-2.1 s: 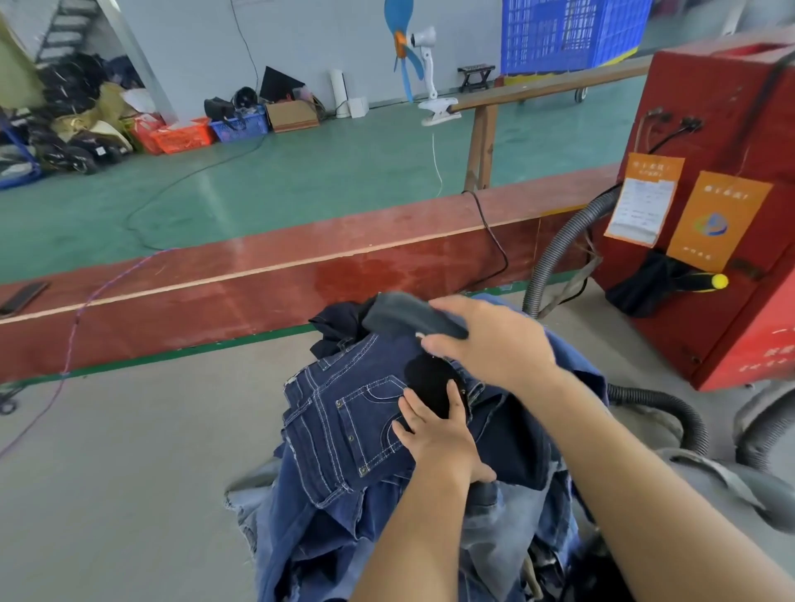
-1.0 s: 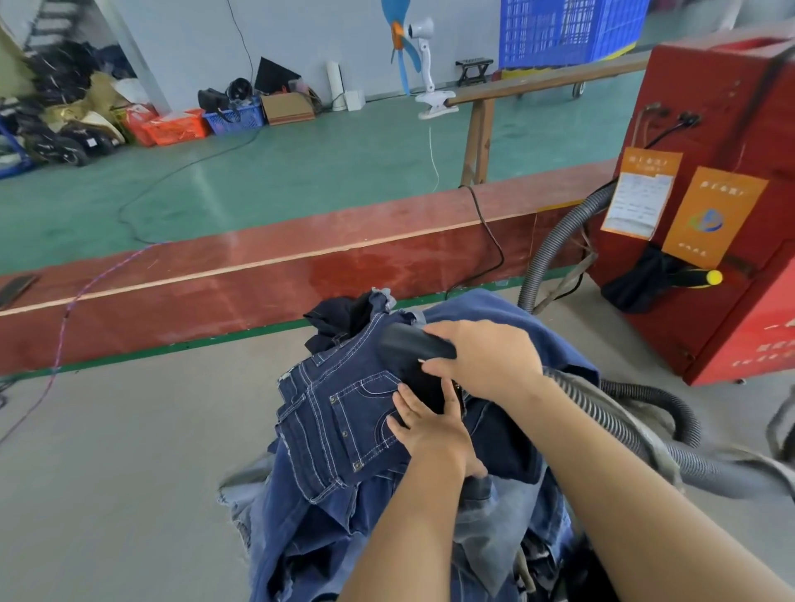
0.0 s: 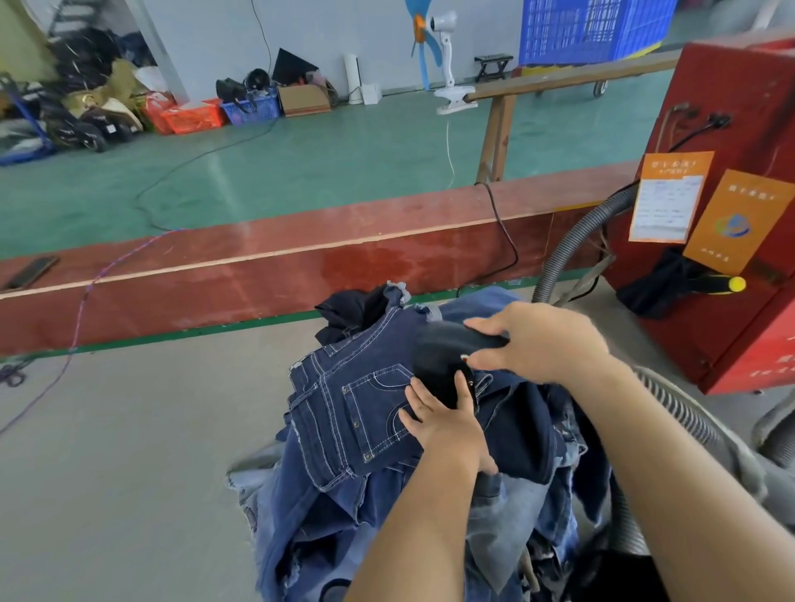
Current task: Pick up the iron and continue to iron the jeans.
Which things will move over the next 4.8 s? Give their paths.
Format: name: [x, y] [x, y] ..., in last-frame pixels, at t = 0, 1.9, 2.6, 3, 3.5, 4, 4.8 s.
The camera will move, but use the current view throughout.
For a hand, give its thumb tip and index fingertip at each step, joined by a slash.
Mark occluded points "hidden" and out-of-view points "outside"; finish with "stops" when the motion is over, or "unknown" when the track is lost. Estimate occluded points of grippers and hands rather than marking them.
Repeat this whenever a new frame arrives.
dark gray handheld iron with hose: [457, 343] [699, 202] [662, 176] [583, 207] [574, 211] [636, 190] [535, 226]
dark denim shorts with white stitching: [385, 397] [488, 388] [499, 161] [485, 337] [494, 338] [516, 289] [473, 369]
left hand: [486, 468]/[453, 371] [401, 329]/[392, 343] outside [456, 379]/[432, 351] [481, 331]/[460, 293] [444, 271]/[451, 220] [406, 342]/[362, 302]
right hand: [465, 352]/[456, 316] [730, 218]/[722, 207] [674, 199]/[722, 170] [595, 237]/[617, 201] [585, 237]/[605, 206] [647, 214]/[678, 189] [551, 253]/[568, 218]

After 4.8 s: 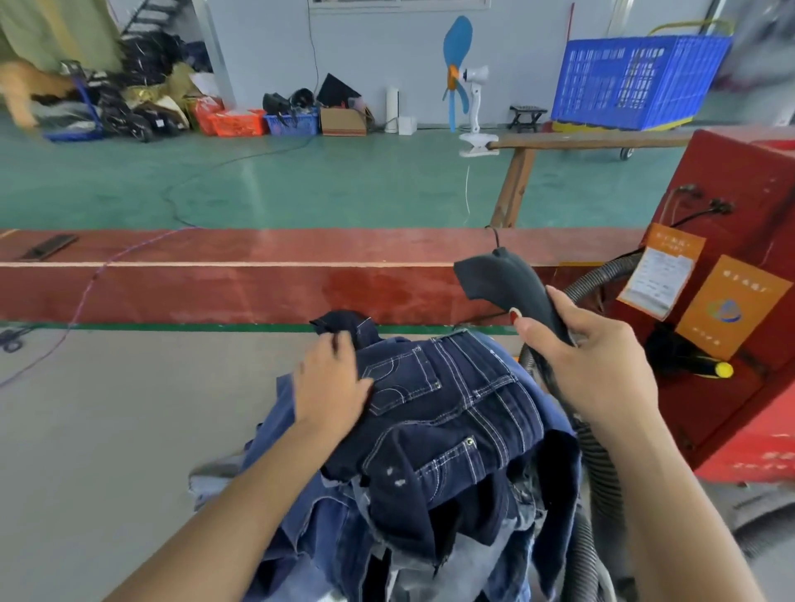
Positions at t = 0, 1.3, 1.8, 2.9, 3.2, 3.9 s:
dark gray handheld iron with hose: [509, 285] [471, 398] [437, 425] [467, 396] [466, 393] [458, 390]
dark denim shorts with white stitching: [435, 416] [471, 421] [478, 400] [473, 421] [467, 415] [466, 420]
left hand: [378, 376]/[342, 329] [390, 407]/[374, 390] [393, 457]/[394, 402] [399, 449]/[408, 406] [406, 448]/[408, 404] [412, 450]/[409, 401]
right hand: [519, 315]/[544, 282] [479, 424]/[499, 375] [445, 446]/[461, 398] [464, 407]/[500, 429] [472, 415]/[491, 428] [448, 399]/[483, 414]

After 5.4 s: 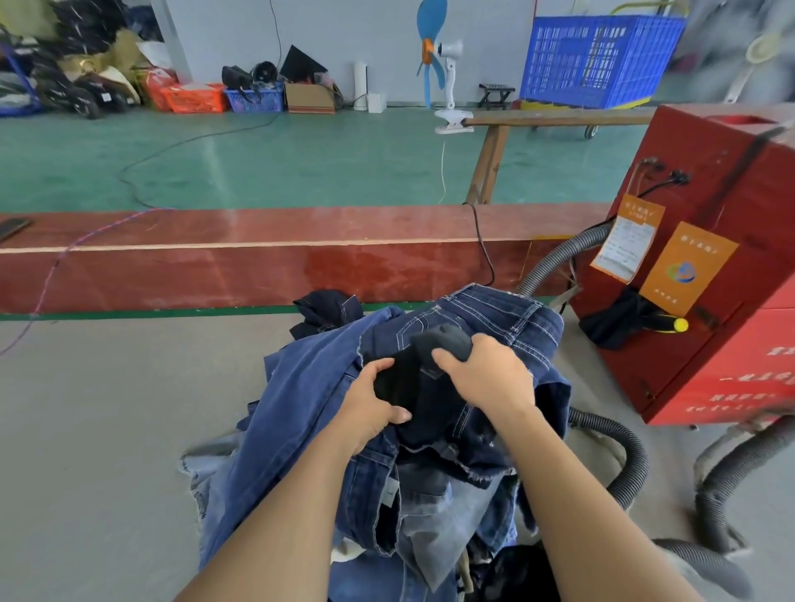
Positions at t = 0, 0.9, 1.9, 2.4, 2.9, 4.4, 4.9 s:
dark gray handheld iron with hose: [445, 345] [479, 307] [491, 305] [479, 313] [432, 348] [437, 338] [424, 371]
left hand: [407, 415]/[397, 361] [409, 417]/[395, 362] [407, 414]/[395, 355] [406, 378]/[393, 359] [414, 408]/[396, 368] stops
right hand: [436, 345]/[464, 356] [471, 311]/[496, 325] [483, 308]/[507, 325] [472, 317]/[496, 329] [427, 352]/[455, 352] [430, 345]/[459, 345] [421, 378]/[452, 375]

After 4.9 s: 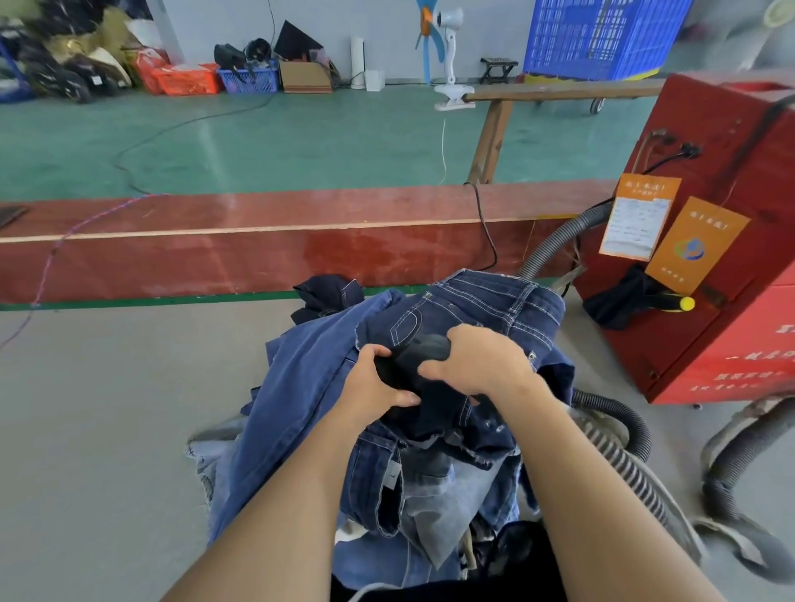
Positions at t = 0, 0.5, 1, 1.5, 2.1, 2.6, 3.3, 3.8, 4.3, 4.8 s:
dark gray handheld iron with hose: [425, 354] [449, 307] [438, 312] [425, 348] [428, 357] [444, 310] [438, 324] [438, 301] [424, 341] [424, 359]
right hand: [422, 361]/[454, 357] [442, 312]/[472, 321] [430, 316]/[458, 321] [421, 356]/[452, 351] [425, 363]/[455, 364] [435, 317]/[468, 326] [431, 332]/[463, 338] [429, 308]/[458, 312] [418, 347]/[447, 343] [422, 370]/[451, 364]

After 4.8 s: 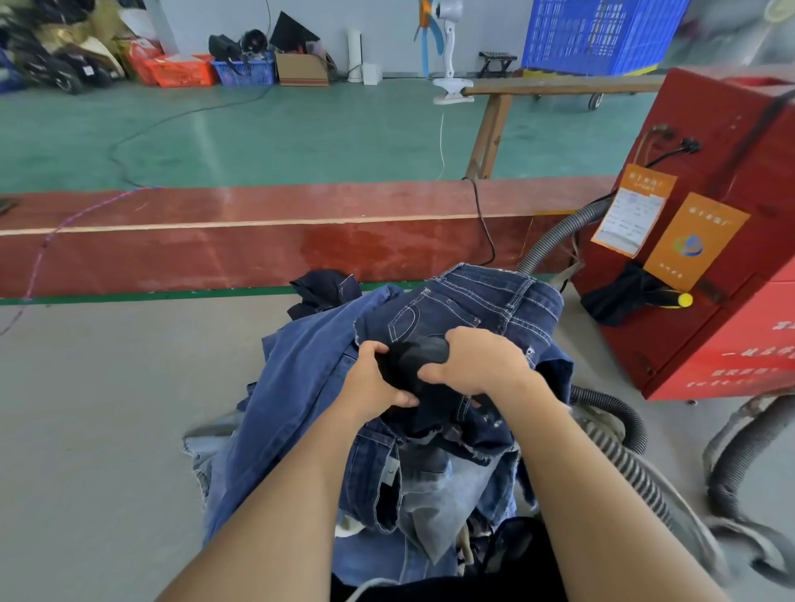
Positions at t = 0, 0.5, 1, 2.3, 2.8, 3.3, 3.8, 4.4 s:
dark gray handheld iron with hose: [422, 355] [445, 308] [435, 301] [425, 324] [423, 342] [500, 267] [530, 242] [511, 245]
dark denim shorts with white stitching: [460, 351] [457, 354] [458, 353] [459, 353] [461, 351] [431, 349] [440, 332] [433, 374]
left hand: [416, 399]/[388, 349] [418, 398]/[388, 348] [416, 399]/[387, 348] [416, 397]/[388, 347] [416, 395]/[387, 348] [323, 321]/[308, 297] [434, 325]/[439, 312] [507, 373]/[460, 351]
right hand: [421, 366]/[450, 359] [436, 316]/[467, 320] [426, 309]/[454, 311] [420, 331]/[449, 332] [417, 349]/[448, 346] [489, 273]/[517, 295] [515, 245]/[540, 274] [501, 250]/[525, 274]

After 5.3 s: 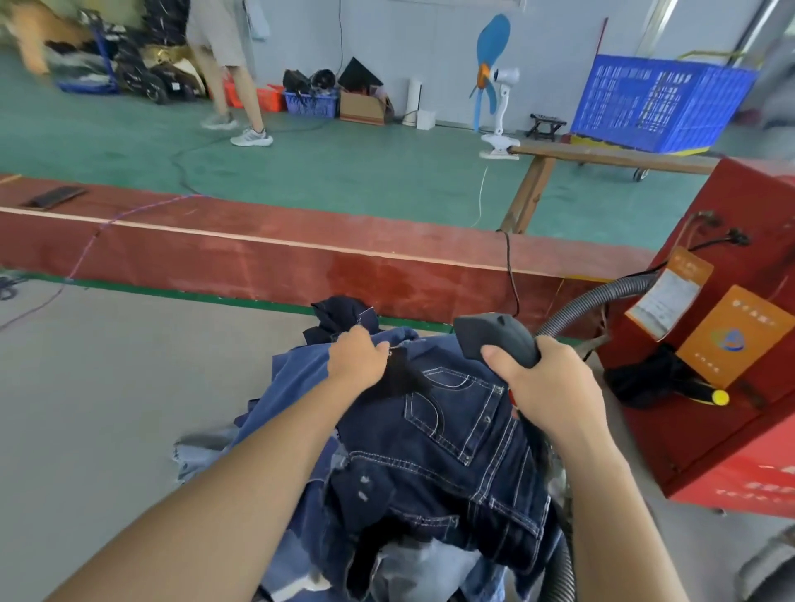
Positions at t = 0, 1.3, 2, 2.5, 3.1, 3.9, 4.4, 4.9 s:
dark gray handheld iron with hose: [499, 339] [480, 351] [434, 373] [462, 375] [470, 367] [420, 368] [436, 384] [457, 362]
dark denim shorts with white stitching: [441, 453] [447, 468] stops
left hand: [383, 341]/[367, 347] [417, 391]/[373, 363] [383, 392]/[378, 368] [380, 413]/[385, 373] [403, 382]/[382, 362] [411, 400]/[387, 368] [411, 402]/[373, 367] [413, 401]/[378, 367]
right hand: [486, 342]/[514, 365] [469, 356]/[495, 375] [424, 379]/[458, 392] [456, 377]/[484, 388] [461, 373]/[491, 390] [416, 372]/[440, 369] [437, 390]/[464, 387] [451, 367]/[478, 377]

